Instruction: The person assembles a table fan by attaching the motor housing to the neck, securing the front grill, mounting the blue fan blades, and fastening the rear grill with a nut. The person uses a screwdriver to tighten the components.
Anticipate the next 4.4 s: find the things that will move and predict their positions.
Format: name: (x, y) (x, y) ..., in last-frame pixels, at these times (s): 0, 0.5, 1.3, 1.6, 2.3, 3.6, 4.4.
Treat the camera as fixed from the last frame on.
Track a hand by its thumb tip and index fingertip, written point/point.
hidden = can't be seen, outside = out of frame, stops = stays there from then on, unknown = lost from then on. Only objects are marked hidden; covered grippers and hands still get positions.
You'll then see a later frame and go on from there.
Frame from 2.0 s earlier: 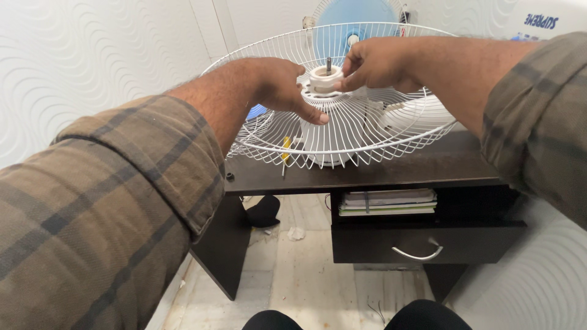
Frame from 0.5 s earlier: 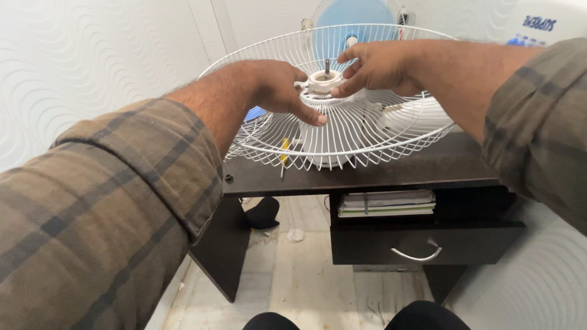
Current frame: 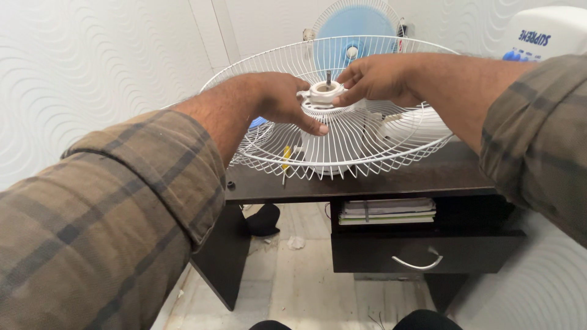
left hand: (327, 132)/(305, 89) (325, 134)/(308, 100) (326, 133)/(302, 98) (326, 133)/(300, 97) (327, 136)/(288, 110) (324, 134)/(288, 108) (325, 132)/(293, 107)
right hand: (335, 103)/(341, 89) (335, 105)/(346, 94) (337, 102)/(340, 83) (336, 102)/(344, 76) (321, 100)/(322, 63) (344, 101)/(313, 97) (322, 101)/(305, 88)

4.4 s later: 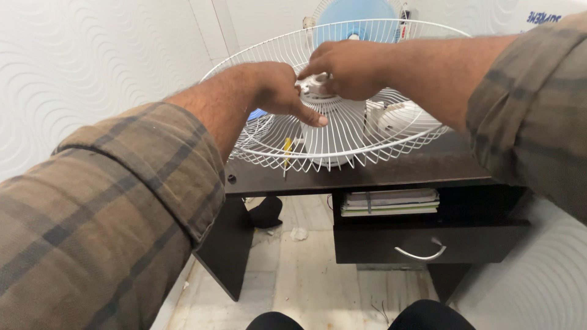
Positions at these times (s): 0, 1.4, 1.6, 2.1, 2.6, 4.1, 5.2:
right hand: (322, 92)/(304, 78) (320, 90)/(311, 61) (345, 89)/(308, 91) (337, 94)/(306, 89) (340, 91)/(308, 94) (330, 96)/(312, 80) (346, 86)/(308, 84)

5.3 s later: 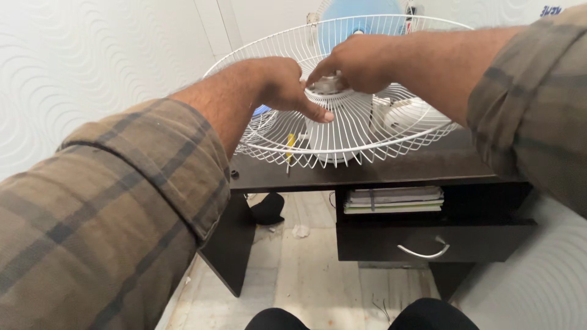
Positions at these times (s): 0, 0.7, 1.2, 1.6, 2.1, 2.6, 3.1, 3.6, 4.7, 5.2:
white plastic lock nut: (327, 82) (326, 84) (324, 84) (322, 83) (365, 63) stops
white wire rear grill: (332, 96) (330, 96) (332, 97) (332, 96) (330, 85) (339, 82) (340, 76) (357, 72) (365, 69) (365, 67)
white table fan body: (416, 115) (416, 115) (416, 115) (416, 115) (416, 115) (473, 105) (472, 89) (480, 64) (484, 64) (490, 62)
left hand: (331, 123)/(293, 92) (330, 120)/(293, 91) (330, 122)/(294, 92) (331, 121)/(294, 94) (325, 113)/(297, 68) (225, 72)/(213, 92) (216, 99)/(224, 100) (248, 124)/(250, 111) (273, 127)/(258, 108) (279, 132)/(260, 111)
right hand: (344, 86)/(313, 78) (354, 83)/(313, 78) (326, 93)/(315, 75) (326, 95)/(310, 72) (366, 70)/(354, 39) (537, 13)/outside (547, 24)/(582, 8) (564, 68)/(572, 69) (555, 109)/(567, 115) (553, 60)/(586, 49)

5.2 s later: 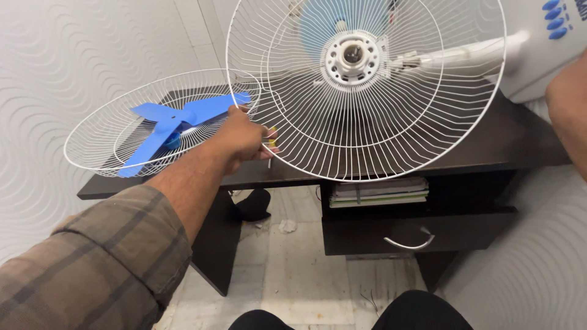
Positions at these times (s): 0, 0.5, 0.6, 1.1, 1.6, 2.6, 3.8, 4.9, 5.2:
white table fan body: (482, 55) (482, 55) (449, 70) stops
blue three-wing fan blade: (176, 118) (176, 118) (176, 118) (176, 118) (176, 118) (176, 126) (79, 35) (402, 17) (425, 14)
left hand: (266, 131)/(247, 109) (271, 128)/(251, 112) (270, 128)/(255, 115) (264, 125)/(248, 116) (222, 129)/(216, 130) (191, 139)/(176, 157) (66, 93)/(48, 71) (314, 60)/(329, 54) (307, 56)/(321, 21)
right hand: (546, 52)/(580, 39) (534, 60)/(582, 34) (518, 64)/(569, 32) (434, 91)/(457, 64) (340, 125)/(346, 104) (270, 156)/(282, 149) (298, 154)/(307, 141) (435, 54)/outside (421, 64)/(448, 13)

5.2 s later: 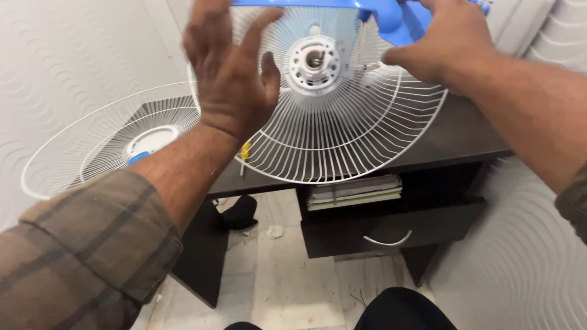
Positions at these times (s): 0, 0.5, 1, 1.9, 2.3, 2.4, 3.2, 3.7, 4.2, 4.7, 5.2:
white wire rear grill: (314, 68) (314, 68) (321, 85) (314, 62) (313, 61) (314, 61) (315, 78) (313, 78) (313, 78) (313, 77) (311, 66)
white table fan body: (509, 27) (509, 27) (509, 27) (419, 69) (415, 69) (416, 70) (438, 58) (424, 60) (424, 60) (431, 60) (401, 82)
blue three-wing fan blade: (381, 9) (388, 11) (337, 51) (355, 14) (342, 18) (344, 18) (329, 52) (325, 52) (328, 47) (324, 52) (318, 28)
left hand: (268, 60)/(276, 23) (240, 53)/(184, 26) (185, 88)/(189, 97) (229, 106)/(228, 109) (228, 104)/(231, 112) (227, 105)/(231, 112) (239, 123)/(210, 113) (237, 114)/(186, 91) (199, 116)/(200, 150) (214, 66)/(174, 82) (223, 51)/(205, 70)
right hand: (386, 60)/(408, 6) (380, 46)/outside (338, 107)/(365, 31) (361, 45)/(384, 20) (355, 54)/(374, 21) (354, 58)/(369, 21) (340, 116)/(345, 49) (341, 115)/(354, 54) (404, 63)/(451, 21) (422, 86)/(410, 101) (448, 30)/(413, 48)

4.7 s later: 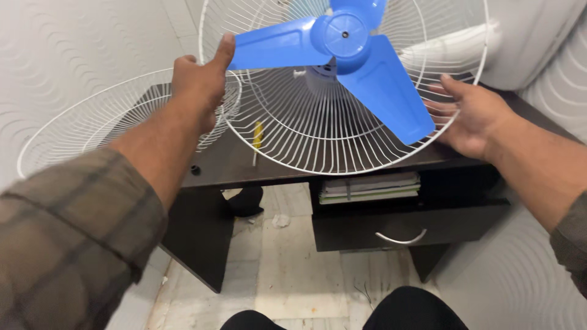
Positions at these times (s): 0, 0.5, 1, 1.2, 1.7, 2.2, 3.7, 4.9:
white wire rear grill: (332, 62) (331, 50) (331, 52) (333, 53) (328, 57) stops
white table fan body: (459, 48) (424, 70) (429, 64) (428, 64) (420, 67) (414, 72) (451, 71) (458, 71)
blue three-wing fan blade: (344, 37) (339, 12) (344, 19) (341, 20) (333, 23) (336, 24) (323, 29) (333, 27)
left hand: (232, 46)/(189, 61) (241, 30)/(221, 51) (274, 40)/(267, 7) (249, 54)/(296, 27) (242, 54)/(290, 35) (245, 59)/(293, 41) (245, 43)/(262, 31) (230, 25)/(234, 42)
right hand: (443, 77)/(429, 92) (477, 18)/(438, 36) outside/(437, 25) outside/(428, 19) (466, 0)/(434, 15) (474, 14)/(439, 32) (530, 28)/(526, 32) unknown

